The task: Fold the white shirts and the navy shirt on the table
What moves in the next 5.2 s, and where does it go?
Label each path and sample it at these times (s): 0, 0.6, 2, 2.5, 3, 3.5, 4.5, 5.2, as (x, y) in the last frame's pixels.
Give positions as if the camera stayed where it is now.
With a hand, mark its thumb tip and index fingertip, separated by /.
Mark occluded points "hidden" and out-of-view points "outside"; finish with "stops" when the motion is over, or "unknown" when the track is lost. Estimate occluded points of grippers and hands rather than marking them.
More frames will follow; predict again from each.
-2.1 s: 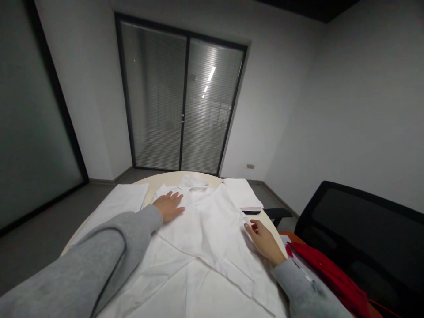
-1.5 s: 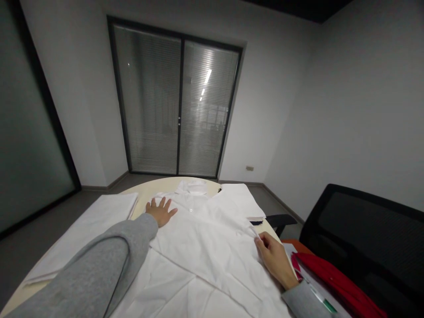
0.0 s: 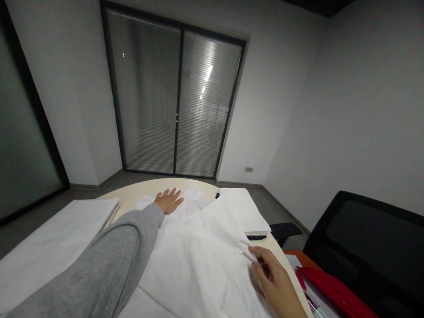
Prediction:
white collared shirt: (195, 263) (183, 259) (174, 251) (177, 253) (177, 255) stops
left hand: (182, 199)/(181, 191) (164, 199)/(164, 192) (151, 196)/(152, 186) (167, 199)/(163, 194) (166, 198)/(164, 195) (176, 206)/(178, 198) stops
right hand: (255, 264)/(250, 252) (186, 208)/(187, 201) (183, 207)/(187, 198) (186, 205)/(191, 196) stops

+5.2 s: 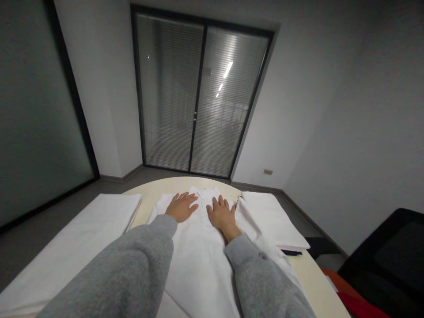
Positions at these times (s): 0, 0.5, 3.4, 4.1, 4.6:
white collared shirt: (200, 260) (200, 260) (206, 297) (209, 288) (209, 290)

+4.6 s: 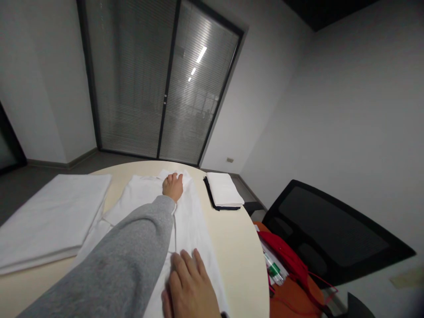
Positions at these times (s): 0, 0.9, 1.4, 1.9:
white collared shirt: (179, 238) (178, 241) (154, 272) (159, 273)
left hand: (180, 184)/(183, 175) (190, 184)/(185, 178) (154, 202)/(155, 192) (126, 223)/(128, 218)
right hand: (161, 294)/(167, 274) (160, 300)/(156, 282) (164, 305)/(165, 264) unknown

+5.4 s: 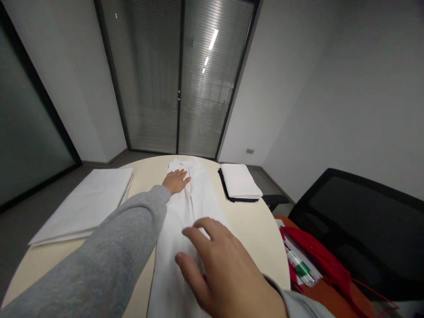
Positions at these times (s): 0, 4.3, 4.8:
white collared shirt: (185, 221) (197, 209) (195, 209)
left hand: (189, 178)/(187, 172) (196, 165)/(191, 162) (186, 161)/(181, 156)

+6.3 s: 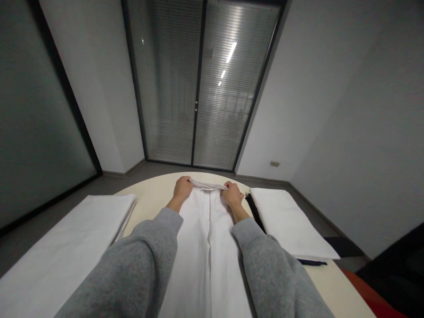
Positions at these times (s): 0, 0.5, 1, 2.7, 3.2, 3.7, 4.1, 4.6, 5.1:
white collared shirt: (207, 250) (207, 252) (206, 245) (208, 236) (206, 238) (207, 235) (205, 242) (205, 242) (200, 241)
left hand: (189, 185)/(194, 185) (198, 187)/(195, 191) (198, 191)/(201, 177) (191, 187)/(197, 176) unknown
right hand: (227, 192)/(224, 190) (232, 186)/(228, 186) (219, 191)/(216, 180) (229, 196)/(223, 184) (224, 196)/(218, 193) (228, 193)/(223, 186) (228, 197)/(222, 195) (207, 195)/(204, 192) (197, 209)/(194, 198)

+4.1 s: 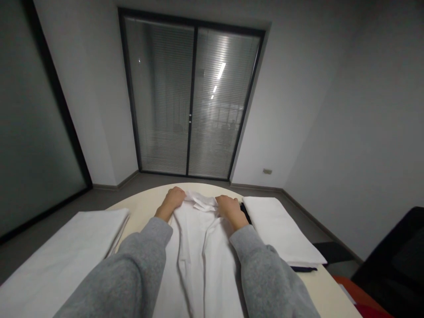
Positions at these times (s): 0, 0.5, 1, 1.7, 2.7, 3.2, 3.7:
left hand: (185, 196)/(186, 199) (193, 208)/(190, 202) (182, 204)/(180, 193) (199, 190)/(198, 192) (217, 215)/(223, 209) (216, 214)/(221, 213) (209, 210)/(215, 208)
right hand: (222, 206)/(216, 204) (201, 205)/(198, 202) (191, 219)/(188, 208) (202, 214)/(198, 211) (226, 202)/(226, 199) (225, 197)/(221, 186) (212, 191)/(206, 182)

